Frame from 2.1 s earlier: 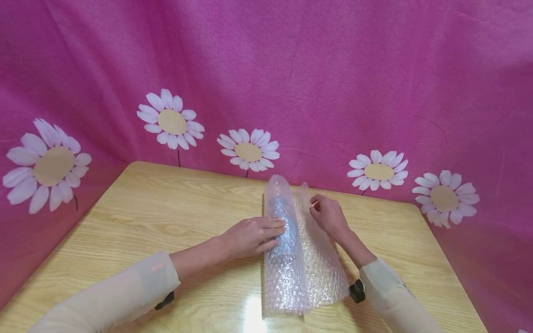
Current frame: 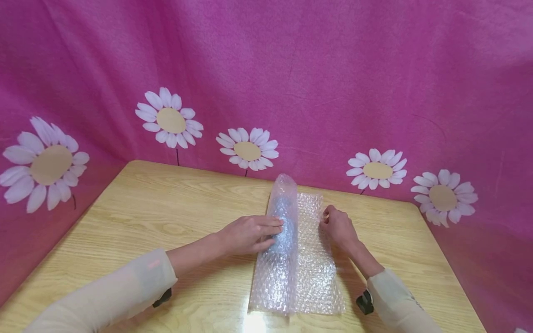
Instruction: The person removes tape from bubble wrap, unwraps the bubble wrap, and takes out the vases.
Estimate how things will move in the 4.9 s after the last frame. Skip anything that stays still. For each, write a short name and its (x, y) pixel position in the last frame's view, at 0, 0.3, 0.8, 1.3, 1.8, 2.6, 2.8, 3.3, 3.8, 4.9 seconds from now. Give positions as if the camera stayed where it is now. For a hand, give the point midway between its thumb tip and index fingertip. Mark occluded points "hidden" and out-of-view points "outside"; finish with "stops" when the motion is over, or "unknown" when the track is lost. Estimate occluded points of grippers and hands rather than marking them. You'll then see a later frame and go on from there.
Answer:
clear bubble wrap sheet: (297, 253) (297, 253) (297, 253) (296, 253) (295, 253) (291, 253) (291, 253) (290, 253) (288, 253) (284, 253)
light blue ceramic vase: (283, 228) (283, 228) (283, 228) (283, 228) (281, 227) (276, 227) (275, 227) (274, 228) (272, 229) (265, 227)
right hand: (326, 217) (324, 212) (312, 214) (300, 215) (294, 218) (288, 220) (288, 221) (286, 223) (285, 222) (279, 221)

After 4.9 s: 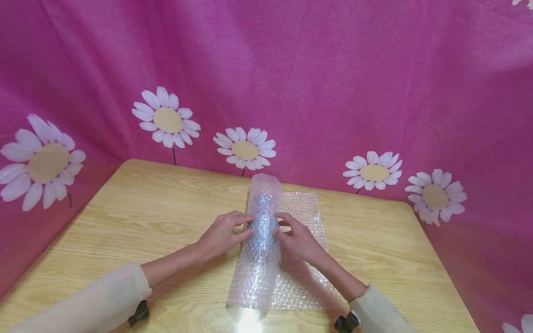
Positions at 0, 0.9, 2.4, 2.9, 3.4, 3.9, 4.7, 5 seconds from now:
clear bubble wrap sheet: (281, 252) (280, 251) (272, 250) (271, 250) stops
light blue ceramic vase: (263, 227) (259, 227) (244, 226) (242, 226) stops
left hand: (259, 223) (255, 223) (240, 220) (238, 220) (233, 220) (231, 217) (241, 215) (242, 215)
right hand: (276, 221) (270, 220) (252, 217) (249, 217) (244, 216) (240, 215) (242, 219) (245, 221)

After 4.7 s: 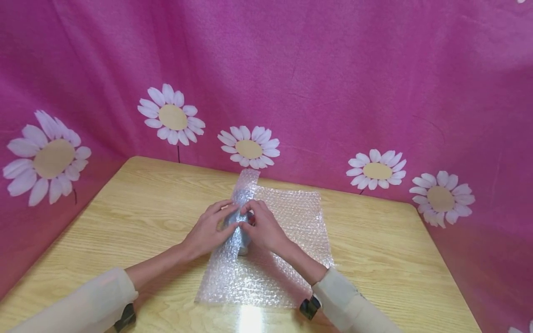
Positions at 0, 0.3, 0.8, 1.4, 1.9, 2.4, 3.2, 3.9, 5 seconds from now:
right hand: (245, 217) (248, 219) (255, 221) (269, 237) (281, 249) (288, 253) (288, 258) unknown

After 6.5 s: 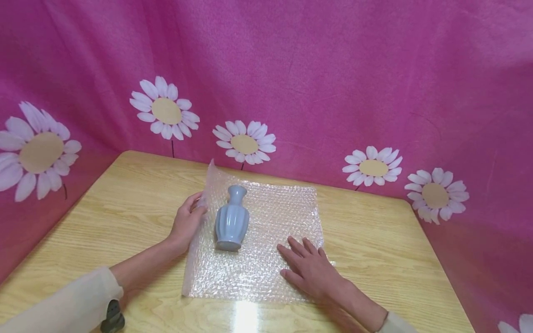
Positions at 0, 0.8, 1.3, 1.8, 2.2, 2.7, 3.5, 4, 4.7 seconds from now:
left hand: (210, 198) (205, 199) (203, 201) (204, 200) (204, 200) (204, 202) (217, 213) (220, 208) (227, 205)

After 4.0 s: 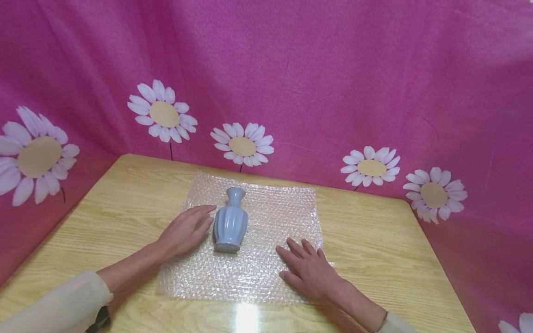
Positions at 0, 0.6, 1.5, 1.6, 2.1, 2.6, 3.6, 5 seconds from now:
left hand: (219, 210) (225, 207) (236, 208) (236, 208) (239, 209) (242, 211) (244, 217) (242, 226)

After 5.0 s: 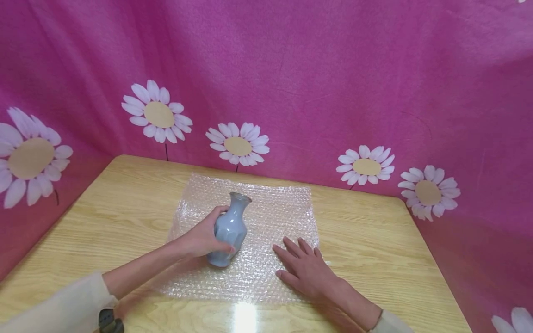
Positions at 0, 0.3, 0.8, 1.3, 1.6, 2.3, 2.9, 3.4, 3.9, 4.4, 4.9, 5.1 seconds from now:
light blue ceramic vase: (230, 229) (229, 230) (225, 220) (214, 204) (207, 196) (194, 184) (182, 178) (179, 174) (176, 171) (172, 168) (169, 165) (168, 164)
left hand: (238, 226) (237, 227) (233, 217) (222, 200) (215, 193) (201, 182) (191, 176) (187, 172) (184, 169) (180, 167) (177, 164) (176, 163)

